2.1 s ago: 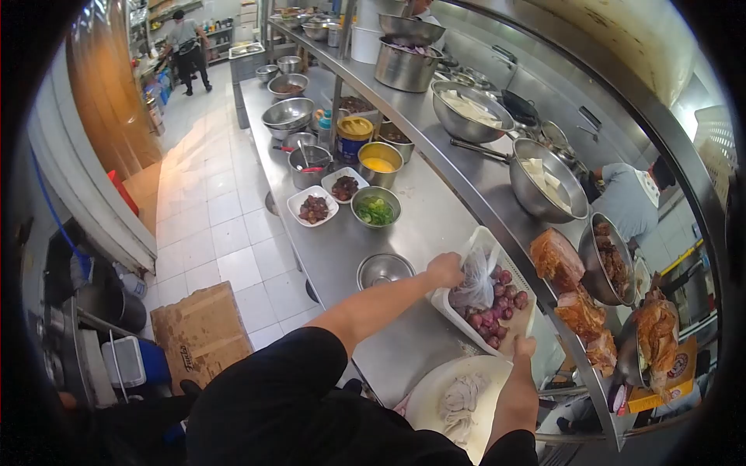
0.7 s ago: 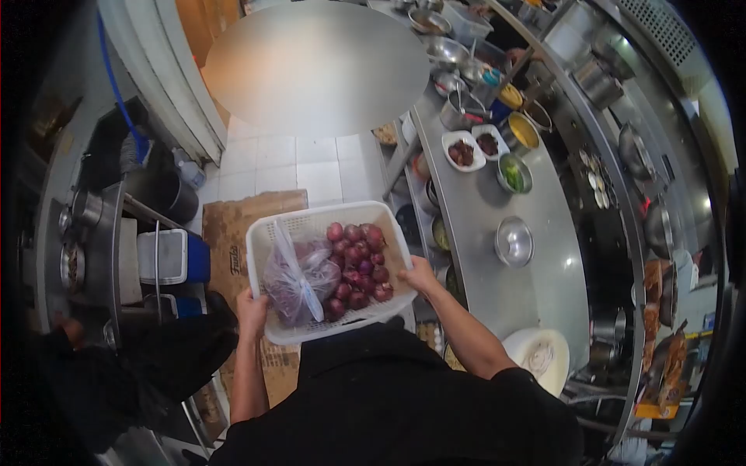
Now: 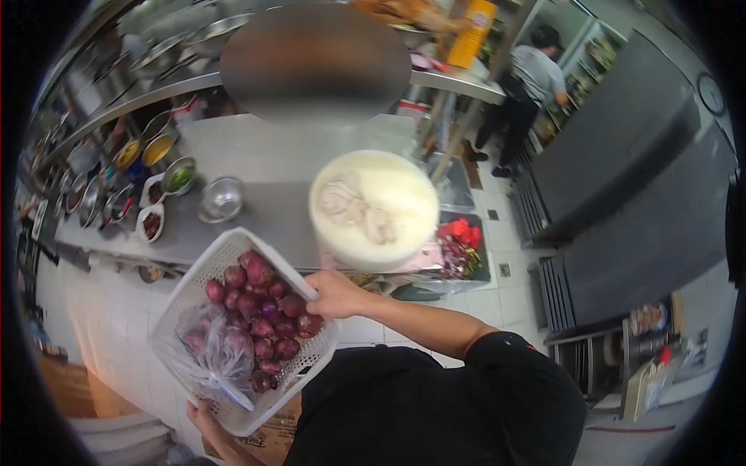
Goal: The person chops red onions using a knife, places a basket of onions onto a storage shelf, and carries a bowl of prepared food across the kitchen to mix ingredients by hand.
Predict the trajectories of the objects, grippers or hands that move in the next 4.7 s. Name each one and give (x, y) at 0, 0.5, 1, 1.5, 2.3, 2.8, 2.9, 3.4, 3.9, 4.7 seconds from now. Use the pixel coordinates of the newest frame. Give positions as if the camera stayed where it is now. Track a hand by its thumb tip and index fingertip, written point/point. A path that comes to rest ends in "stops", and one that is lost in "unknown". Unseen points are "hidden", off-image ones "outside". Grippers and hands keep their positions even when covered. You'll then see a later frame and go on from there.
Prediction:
white basket of red onions: (246, 330) (468, 288) (548, 320) (579, 262) (519, 152) (463, 109) (456, 100) (435, 68) (456, 18) (495, 36)
left hand: (209, 402)/(202, 387) (387, 287)/(396, 268) (531, 269)/(532, 277) (550, 243)/(548, 245) (492, 162)/(490, 164) (442, 117)/(439, 119) (434, 108)/(431, 111) (403, 54)/(409, 60) (423, 28)/(423, 31) (435, 65)/(433, 69)
right hand: (311, 310)/(304, 300) (526, 342)/(522, 322) (563, 380)/(566, 367) (608, 301)/(607, 291) (549, 146)/(546, 148) (493, 98)/(489, 102) (486, 88)/(483, 90) (465, 71)/(459, 74) (475, 34)/(471, 34) (498, 45)/(498, 49)

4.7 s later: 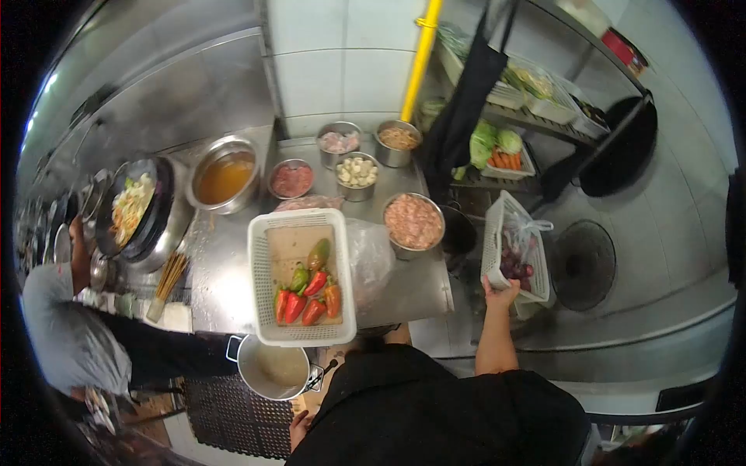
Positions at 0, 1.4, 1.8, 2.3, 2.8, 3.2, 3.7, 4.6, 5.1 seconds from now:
white basket of red onions: (516, 248) (550, 162) (548, 160) (529, 164) stops
steel bowl of round white slices: (357, 174) (357, 174) (357, 174) (357, 174) (357, 174) (357, 174) (356, 176) (362, 194) (362, 194)
left hand: (306, 409)/(305, 401) (406, 298)/(402, 307) (413, 286)/(409, 295) (431, 327)/(433, 339) (448, 267)/(439, 280) (416, 339)/(406, 345) (411, 339)/(401, 345) (418, 296)/(404, 298) (407, 307)/(396, 310)
right hand: (513, 274)/(505, 265) (553, 177)/(546, 174) (546, 163)/(543, 163) (526, 181)/(528, 187) (463, 218)/(459, 213) (399, 171)/(396, 166) (376, 172)/(378, 170) (345, 136)/(353, 131) (354, 162)/(350, 154)

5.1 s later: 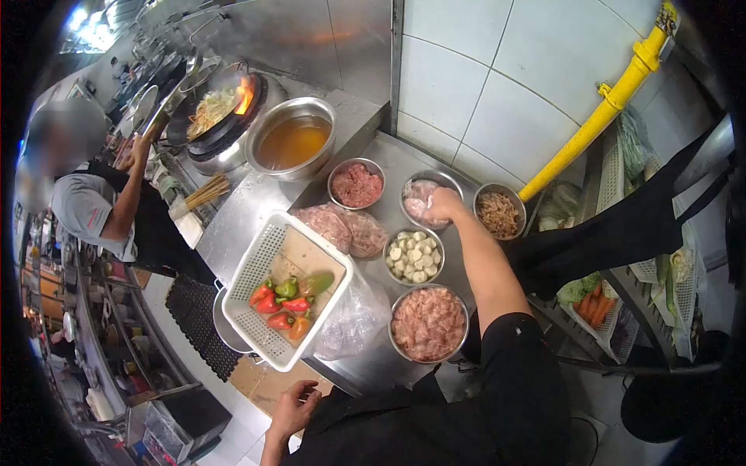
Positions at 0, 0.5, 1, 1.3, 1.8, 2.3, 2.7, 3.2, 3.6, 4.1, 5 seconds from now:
steel bowl of shredded brown meat: (498, 213) (498, 213) (497, 211) (497, 208) (523, 187) (253, 286) (184, 363) (181, 424) outside outside outside
left hand: (318, 395)/(315, 386) (327, 383)/(324, 374) (308, 399)/(304, 389) (292, 414)/(288, 409) (269, 425)/(271, 430) (247, 412)/(253, 414) (266, 454)/(274, 455) outside outside outside unknown
right hand: (428, 219)/(435, 205) (411, 211)/(416, 189) (495, 219)/(507, 222) (492, 228)/(511, 235) (525, 224)/(529, 220) (241, 333)/(240, 327) (170, 372)/(168, 369) (166, 425)/(169, 425) outside outside outside/(179, 465)

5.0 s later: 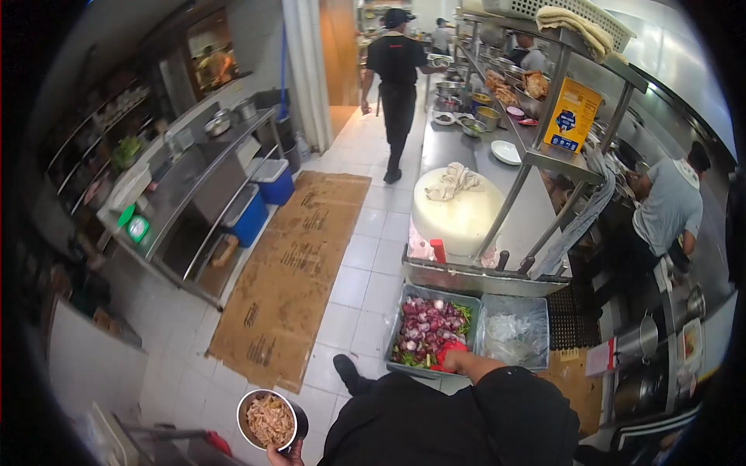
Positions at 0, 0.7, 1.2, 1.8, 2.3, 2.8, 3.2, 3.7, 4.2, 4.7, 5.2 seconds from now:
steel bowl of shredded brown meat: (269, 421) (237, 272) (251, 179) (292, 128) (305, 111) (329, 86) (345, 75) (361, 65) (373, 61) (400, 60) (430, 67)
left hand: (270, 441)/(272, 433) (227, 283)/(235, 287) (241, 189)/(247, 193) (283, 135)/(288, 140) (298, 116)/(301, 121) (323, 90)/(326, 94) (339, 78)/(341, 81) (356, 69)/(356, 70) (368, 64)/(369, 65) (394, 61)/(397, 64) (425, 67)/(428, 71)
right hand: (444, 366)/(446, 367) (330, 221)/(336, 228) (349, 267)/(350, 272) (363, 185)/(364, 190) (374, 149)/(375, 152) (356, 140)/(359, 144) (367, 81)/(369, 83) (358, 68)/(357, 65) (373, 59)/(373, 59) (403, 56)/(404, 57) (432, 69)/(431, 71)

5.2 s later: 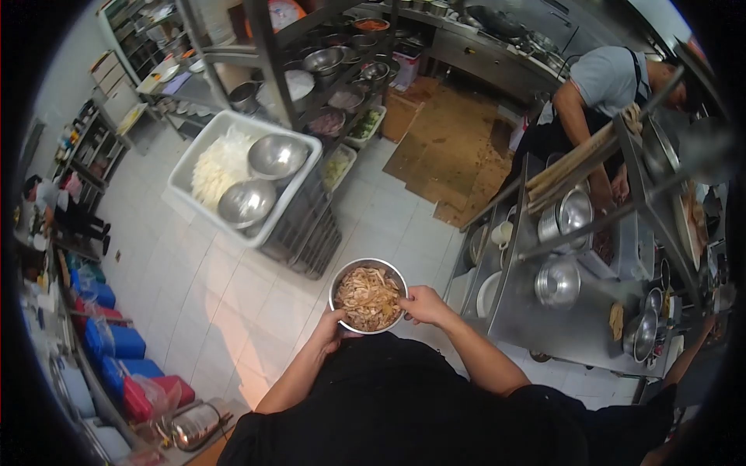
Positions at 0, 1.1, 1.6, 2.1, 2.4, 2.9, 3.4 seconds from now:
steel bowl of shredded brown meat: (368, 296) (416, 117) (401, 90) (372, 64) (370, 64) (366, 65) (363, 65)
nearly empty steel bowl with meat scraps: hidden hidden hidden (342, 99) (352, 120) (369, 128) (389, 120)
left hand: (348, 317)/(348, 295) (360, 79)/(360, 83) (340, 87)/(340, 88) (340, 97)/(339, 100) (359, 119)/(358, 125) (365, 127)/(367, 133) (379, 116)/(375, 121)
right hand: (399, 301)/(403, 308) (431, 126)/(434, 132) (415, 99)/(416, 104) (372, 71)/(371, 76) (343, 72)/(342, 75) (375, 82)/(374, 84) (388, 124)/(385, 125)

